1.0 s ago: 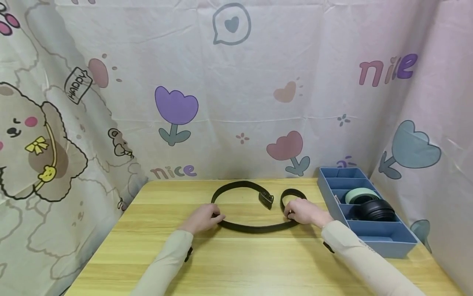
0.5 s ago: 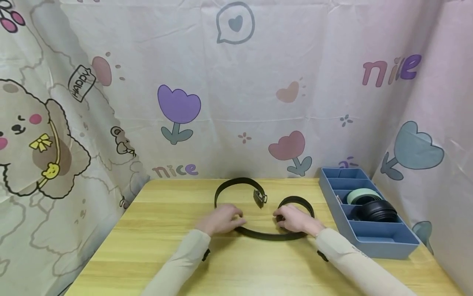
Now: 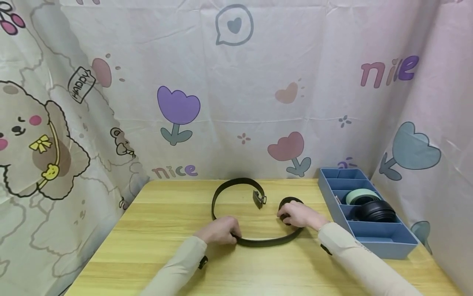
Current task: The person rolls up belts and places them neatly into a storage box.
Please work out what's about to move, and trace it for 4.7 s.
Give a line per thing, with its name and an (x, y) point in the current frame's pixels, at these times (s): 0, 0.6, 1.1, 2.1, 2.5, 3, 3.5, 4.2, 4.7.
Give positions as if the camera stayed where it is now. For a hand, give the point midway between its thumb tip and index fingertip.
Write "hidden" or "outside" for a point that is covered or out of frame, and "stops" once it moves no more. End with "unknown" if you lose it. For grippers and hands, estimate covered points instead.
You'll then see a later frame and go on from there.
dark brown belt with metal buckle: (242, 242) (209, 241) (202, 229) (202, 228) (203, 227) (202, 226) (203, 229) (205, 221) (221, 199)
left hand: (233, 244) (196, 238) (251, 259) (255, 233) (258, 234) (263, 228) (275, 268) (253, 271) (210, 250)
right hand: (276, 221) (278, 235) (268, 229) (266, 223) (260, 233) (262, 226) (253, 206) (271, 211) (303, 225)

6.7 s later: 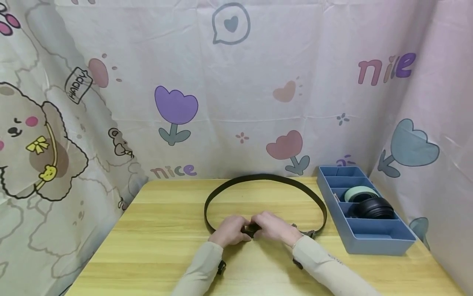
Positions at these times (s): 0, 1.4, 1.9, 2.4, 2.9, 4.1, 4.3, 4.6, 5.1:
dark brown belt with metal buckle: (248, 178) (252, 177) (253, 177) (254, 176) (255, 176) (260, 176) stops

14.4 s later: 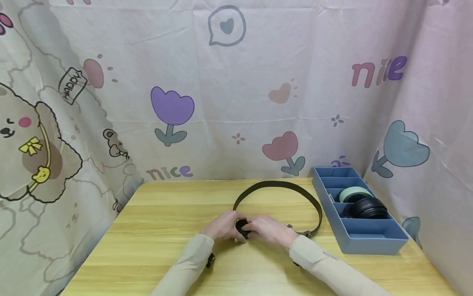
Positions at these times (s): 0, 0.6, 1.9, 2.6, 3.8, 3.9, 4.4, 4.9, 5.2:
dark brown belt with metal buckle: (259, 185) (258, 187) (257, 190) (257, 189) (254, 193) (255, 193) (253, 195) stops

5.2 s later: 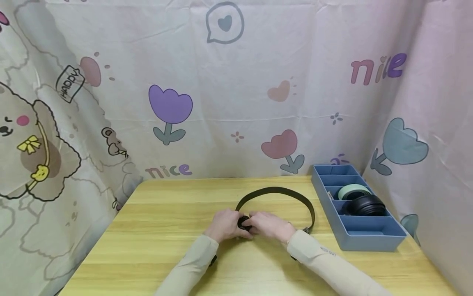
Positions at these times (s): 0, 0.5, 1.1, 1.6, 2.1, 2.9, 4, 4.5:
dark brown belt with metal buckle: (251, 195) (248, 195) (247, 195) (244, 195) (244, 195) (244, 197) (241, 197) (241, 197)
left hand: (243, 234) (241, 230) (239, 229) (238, 226) stops
right hand: (240, 235) (238, 232) (237, 231) (235, 229) stops

